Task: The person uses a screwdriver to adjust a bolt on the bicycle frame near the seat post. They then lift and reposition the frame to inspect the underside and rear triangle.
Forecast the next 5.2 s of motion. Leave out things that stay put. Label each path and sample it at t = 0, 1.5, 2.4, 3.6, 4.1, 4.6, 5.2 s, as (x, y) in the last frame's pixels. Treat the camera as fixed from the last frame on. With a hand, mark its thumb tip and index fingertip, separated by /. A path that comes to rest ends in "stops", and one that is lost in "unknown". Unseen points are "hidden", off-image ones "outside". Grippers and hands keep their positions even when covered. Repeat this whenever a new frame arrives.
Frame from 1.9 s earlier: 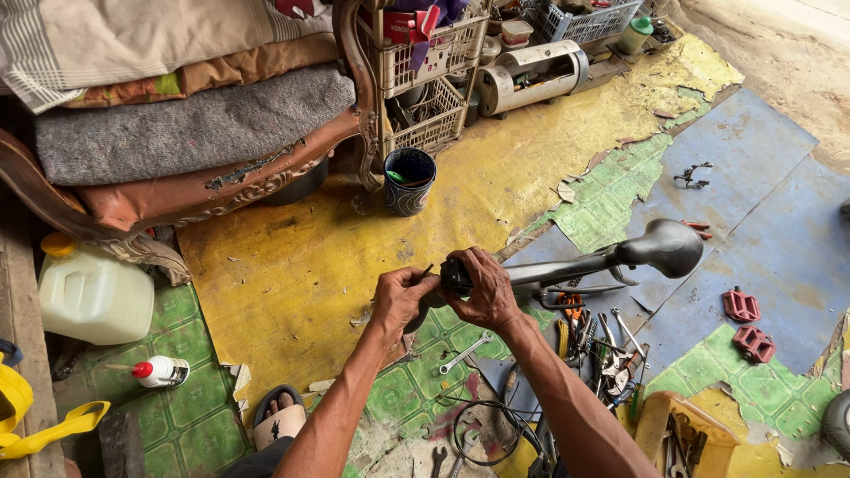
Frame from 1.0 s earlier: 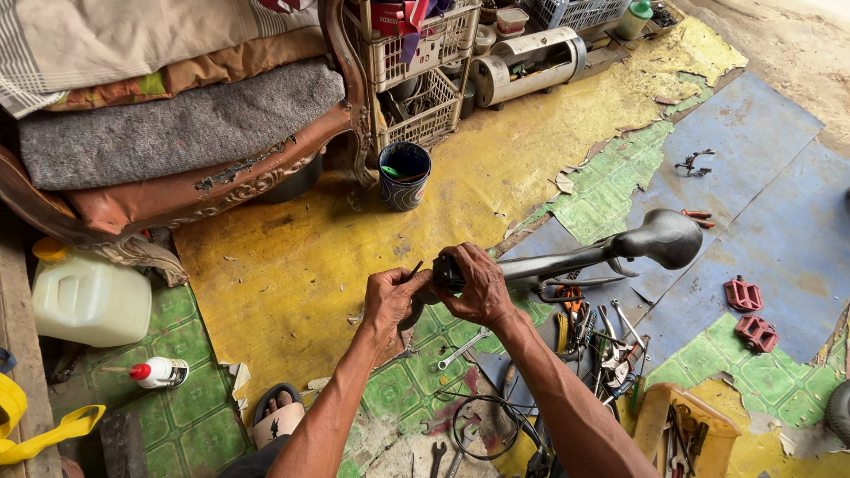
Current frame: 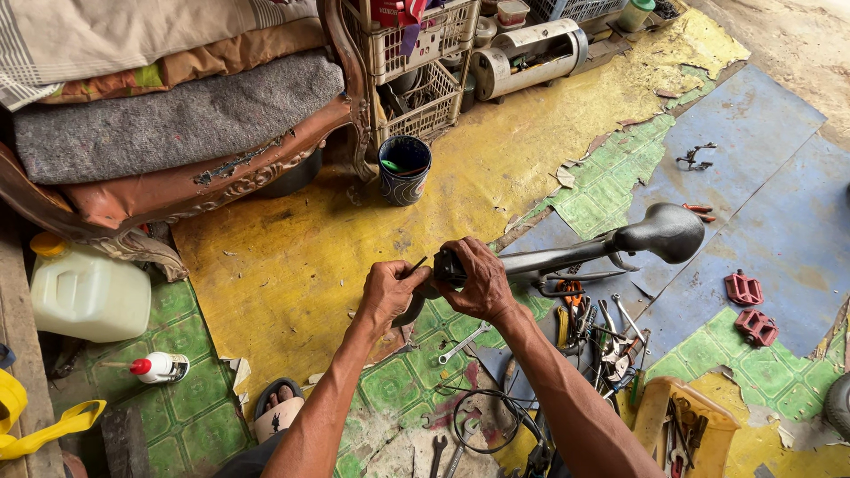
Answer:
thin dark hex key: (417, 266) (422, 268) (421, 277) (407, 273) (405, 270) (408, 269) (397, 262)
left hand: (427, 270)/(426, 278) (431, 271)/(429, 278) (430, 277)/(428, 271) (422, 277)/(422, 276) (425, 274)/(420, 272) (424, 274)/(422, 272) (394, 241)/(396, 241)

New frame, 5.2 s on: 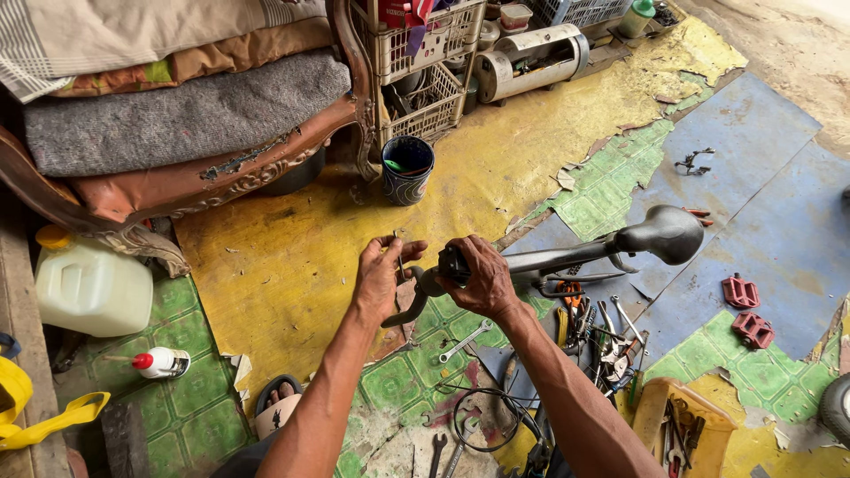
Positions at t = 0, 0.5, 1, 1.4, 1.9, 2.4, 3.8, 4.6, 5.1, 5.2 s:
thin dark hex key: (400, 260) (402, 260) (405, 261) (409, 255) (418, 237) (412, 234) (420, 259) (423, 270) stops
left hand: (397, 239)/(399, 240) (397, 242)/(398, 243) (398, 240)/(399, 242) (408, 235)/(409, 237) (423, 233)/(425, 235) (415, 234)/(417, 235) (426, 273)/(424, 273) (416, 270)/(418, 282) (417, 277)/(416, 272) (418, 271)/(417, 272)

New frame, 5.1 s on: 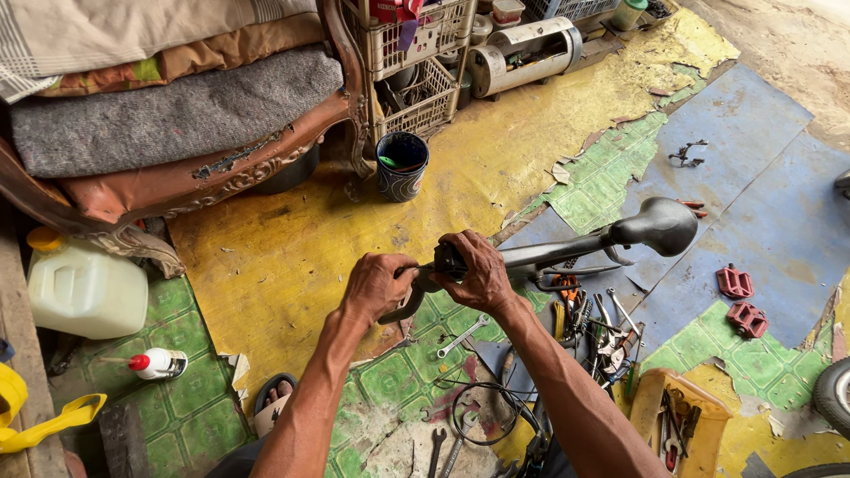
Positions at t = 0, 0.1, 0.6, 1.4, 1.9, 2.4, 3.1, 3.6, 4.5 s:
thin dark hex key: (413, 267) (414, 267) (412, 265) (413, 267) (412, 266) (411, 243) (415, 278) (413, 268) (420, 263)
left hand: (413, 273)/(412, 268) (414, 267)/(413, 268) (417, 265)/(409, 269) (408, 262)/(410, 264) (415, 276)/(415, 268) (417, 261)/(405, 237) (419, 287)/(408, 267) (406, 278)/(411, 275) (409, 278)/(431, 272)

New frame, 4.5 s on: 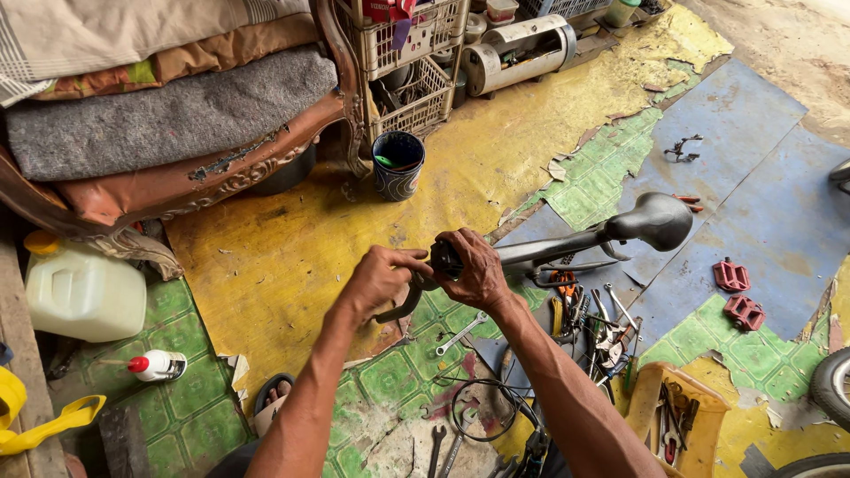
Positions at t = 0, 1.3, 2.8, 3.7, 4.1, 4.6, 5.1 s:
thin dark hex key: (417, 260) (415, 259) (414, 258) (407, 253) (416, 263) (408, 275) (407, 255)
left hand: (407, 276)/(428, 269) (414, 264)/(422, 251) (423, 240)/(426, 254) (409, 262)/(401, 242) (423, 260)/(421, 266) (399, 291)/(409, 287) (400, 251)/(400, 245)

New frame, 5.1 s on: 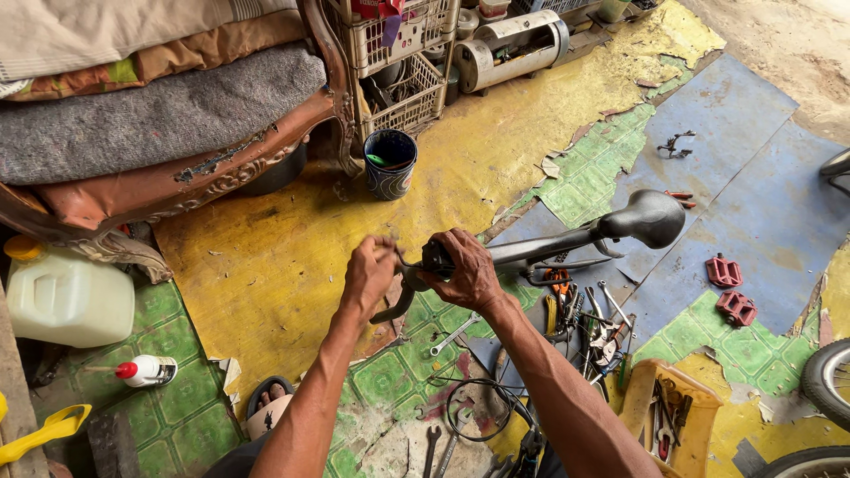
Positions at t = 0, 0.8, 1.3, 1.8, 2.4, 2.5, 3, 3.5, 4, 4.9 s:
left hand: (393, 252)/(392, 245) (398, 251)/(384, 283) (408, 256)/(415, 251) (415, 291)/(399, 267) (403, 246)/(411, 254) (407, 252)/(411, 266) (402, 275)/(388, 283) (416, 262)/(413, 262) (410, 283)/(397, 270) (410, 259)/(405, 245)

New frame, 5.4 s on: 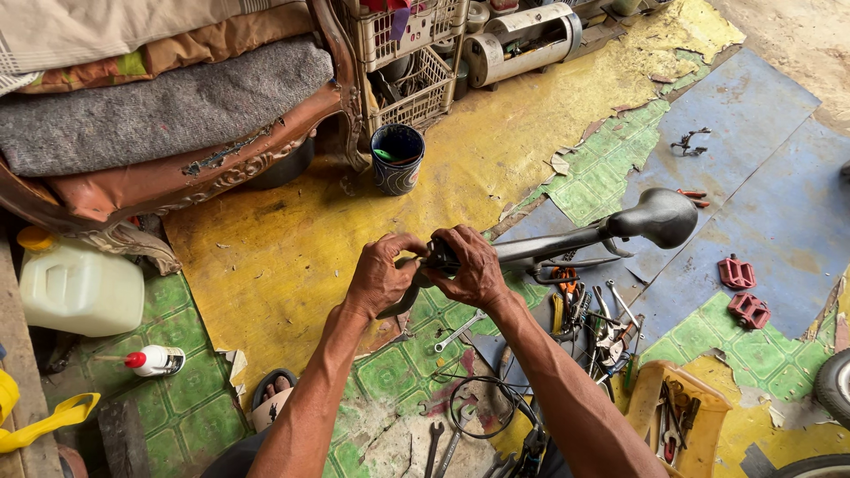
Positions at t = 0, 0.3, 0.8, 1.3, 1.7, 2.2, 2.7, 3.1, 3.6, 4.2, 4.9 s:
thin dark hex key: (412, 258) (412, 260) (414, 263) (412, 260) (365, 264) hidden hidden hidden (401, 270) (387, 288) (392, 256)
left hand: (414, 261)/(423, 251) (417, 258)/(417, 253) (416, 284)/(416, 276) (419, 264)/(417, 259) (367, 256)/(362, 263) (347, 351)/(333, 345) (343, 352)/(339, 352) (388, 245)/(391, 253) (409, 247)/(407, 269) (388, 247)/(388, 249) (405, 245)/(404, 246)
right hand: (425, 271)/(435, 237) (425, 270)/(435, 236) (420, 270)/(436, 236) (424, 269)/(436, 237) (427, 271)/(439, 237) (432, 276)/(442, 241) (430, 278)/(439, 243) (416, 277)/(432, 232) (425, 265)/(415, 250) (418, 250)/(420, 245) (424, 249)/(423, 243)

